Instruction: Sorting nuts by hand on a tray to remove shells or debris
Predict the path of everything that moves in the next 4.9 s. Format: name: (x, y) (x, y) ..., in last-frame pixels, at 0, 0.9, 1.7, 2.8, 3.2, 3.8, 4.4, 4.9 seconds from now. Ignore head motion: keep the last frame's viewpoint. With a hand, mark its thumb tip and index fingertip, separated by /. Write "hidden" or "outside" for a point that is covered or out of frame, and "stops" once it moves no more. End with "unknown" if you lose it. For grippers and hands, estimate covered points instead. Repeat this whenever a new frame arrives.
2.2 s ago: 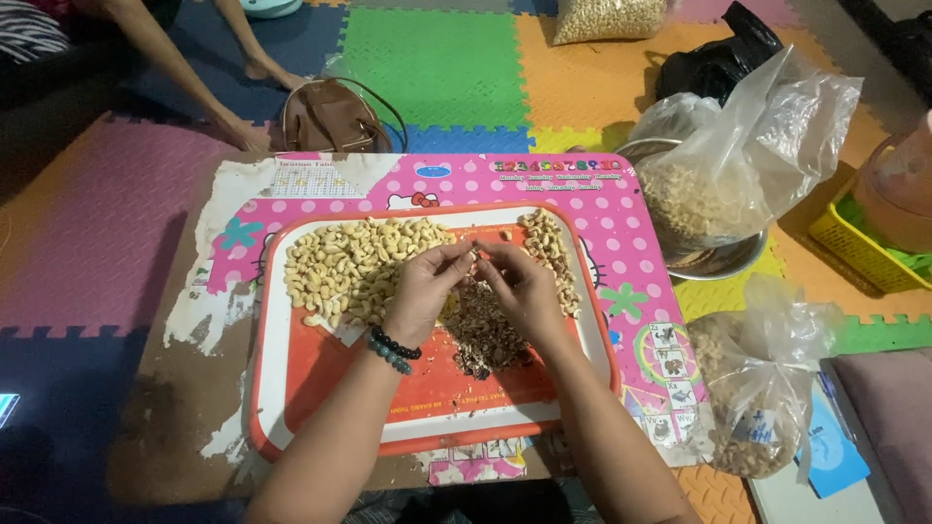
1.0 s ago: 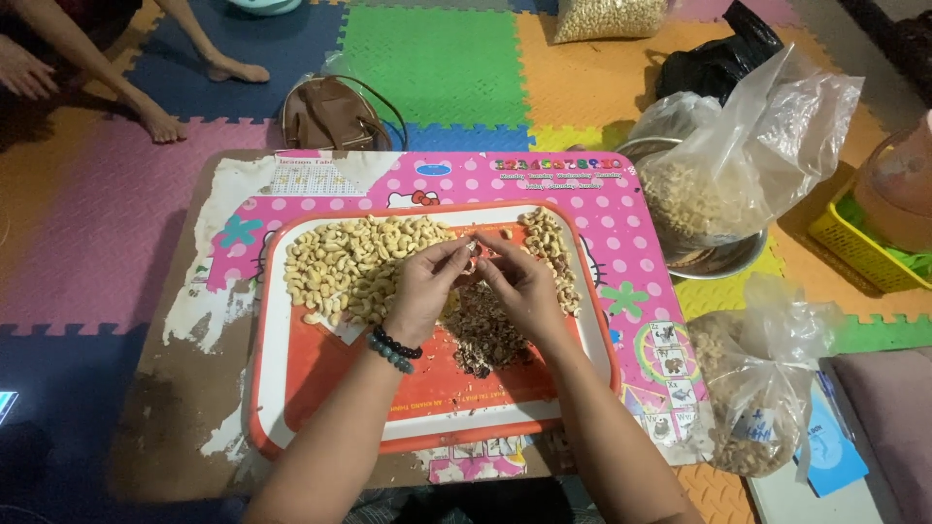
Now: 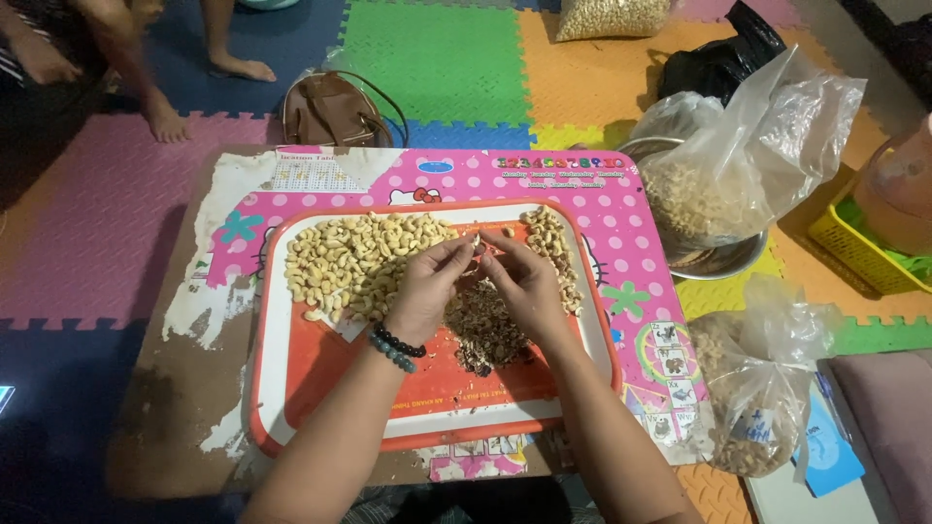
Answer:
left hand: (471, 242)/(475, 234) (479, 249)/(484, 249) (471, 244)/(480, 244) (472, 247)/(478, 240) (464, 246)/(470, 239) (466, 241)/(473, 247) stops
right hand: (484, 259)/(484, 229) (486, 257)/(483, 243) (482, 260)/(483, 230) (500, 251)/(496, 236) (488, 259)/(483, 241) (478, 267)/(477, 237) (482, 264)/(475, 252) (488, 259)/(483, 241)

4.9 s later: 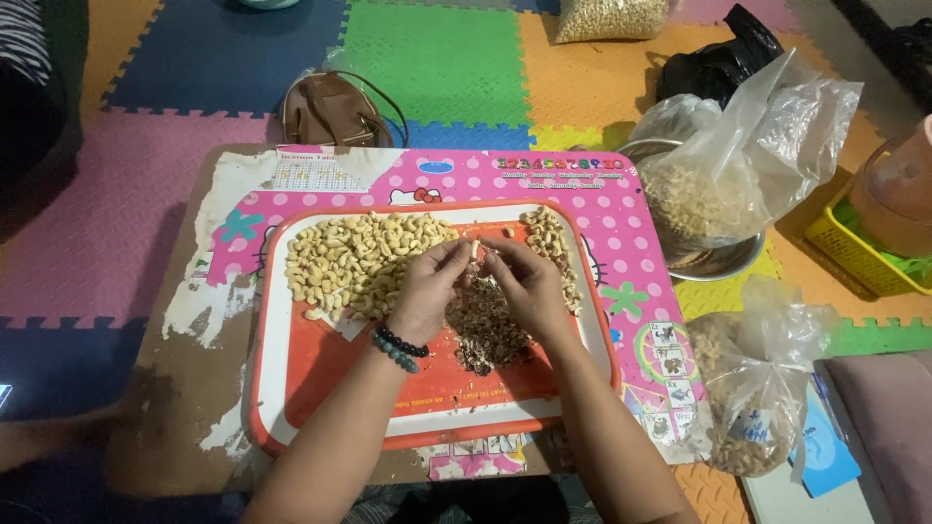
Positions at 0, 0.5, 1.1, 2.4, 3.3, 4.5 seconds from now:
cashew nut: hidden hidden hidden (487, 258) (476, 252) (472, 246)
left hand: (470, 244)/(475, 247) (469, 247)/(469, 237) (457, 245)/(463, 231) (482, 263)/(485, 248) (472, 245)/(472, 240) (467, 247)/(467, 240)
right hand: (487, 257)/(482, 239) (491, 255)/(488, 236) (541, 233)/(535, 213) (493, 258)/(507, 216) (483, 265)/(479, 248) (486, 263)/(481, 244)

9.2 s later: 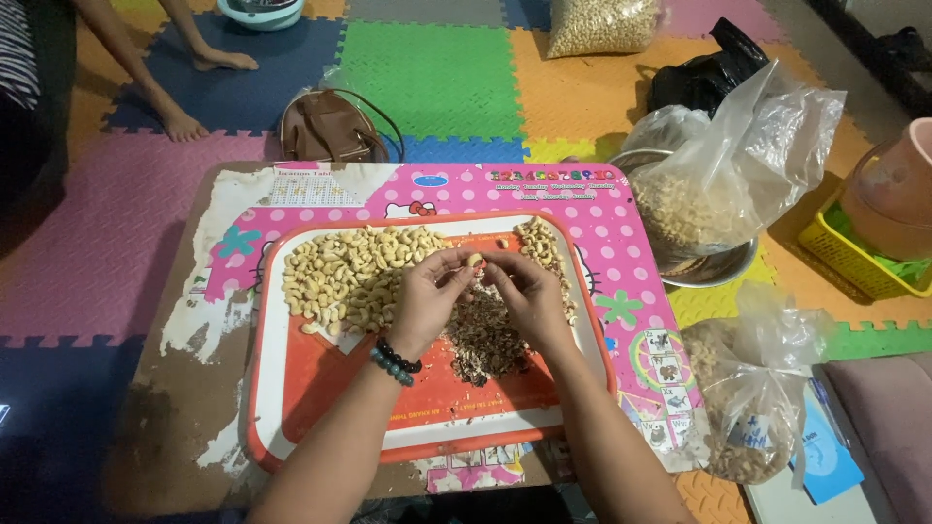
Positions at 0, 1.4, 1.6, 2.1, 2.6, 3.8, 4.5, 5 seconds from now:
left hand: (470, 268)/(468, 250) (466, 279)/(472, 265) (448, 265)/(456, 250) (465, 264)/(463, 249) (470, 264)/(470, 250) (470, 269)/(472, 251) stops
right hand: (488, 268)/(482, 255) (523, 243)/(514, 222) (479, 265)/(477, 255) (473, 271)/(485, 227) (490, 268)/(488, 237) (479, 280)/(476, 251) (488, 272)/(480, 254) (483, 278)/(480, 255)

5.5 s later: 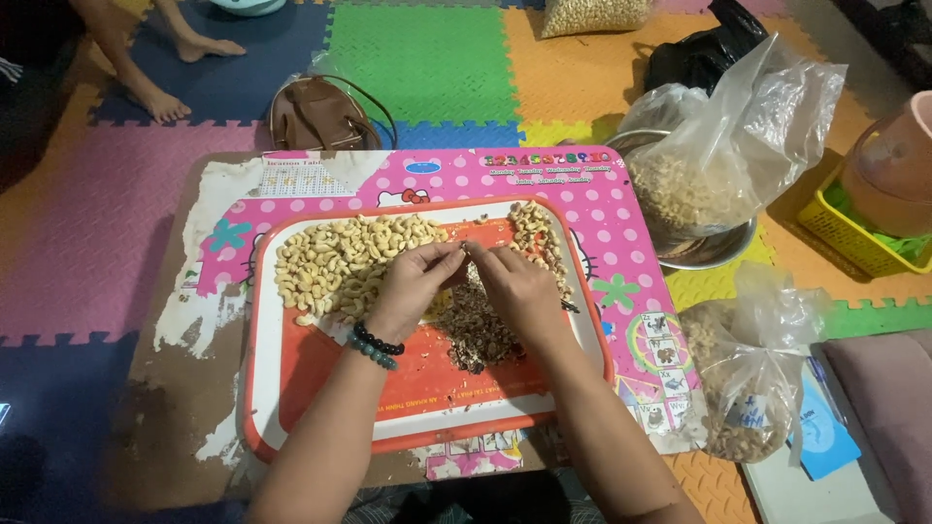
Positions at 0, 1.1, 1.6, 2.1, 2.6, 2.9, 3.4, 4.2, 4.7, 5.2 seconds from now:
left hand: (463, 255)/(465, 247) (461, 253)/(458, 233) (462, 252)/(457, 238) (457, 246)/(457, 239) (456, 245)/(455, 239) (460, 248)/(457, 241) (456, 250)/(457, 243) (468, 259)/(468, 246) (456, 248)/(466, 248) (439, 240)/(448, 240)
right hand: (486, 256)/(472, 251) (473, 265)/(473, 242) (474, 264)/(468, 247) (483, 255)/(472, 237) (473, 261)/(466, 243) (478, 262)/(469, 246) (471, 264)/(465, 239) (476, 267)/(471, 246) (491, 261)/(483, 241) (535, 231)/(530, 210)

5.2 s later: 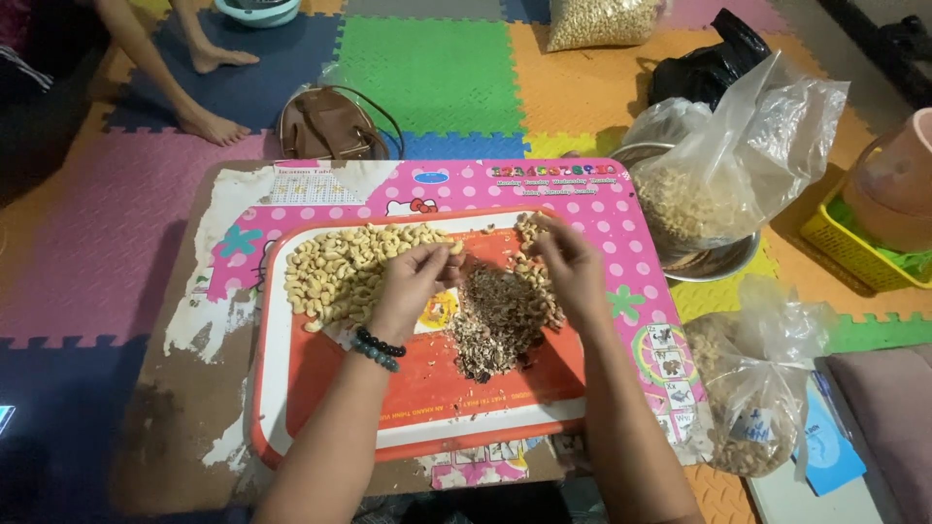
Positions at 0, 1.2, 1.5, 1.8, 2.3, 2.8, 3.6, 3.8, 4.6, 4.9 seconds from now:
left hand: (444, 246)/(453, 245) (469, 263)/(469, 249) (461, 257)/(466, 248) (469, 262)/(467, 246) (435, 263)/(438, 245) (451, 265)/(454, 250) (457, 252)/(457, 236) (462, 255)/(461, 240) (470, 258)/(472, 249) (475, 263)/(473, 248)
right hand: (540, 237)/(534, 217) (500, 250)/(501, 216) (491, 269)/(486, 245) (488, 269)/(480, 247) (524, 257)/(526, 228) (503, 234)/(487, 212) (489, 264)/(481, 232) (481, 269)/(473, 241) (485, 265)/(480, 255) (485, 260)/(481, 256)

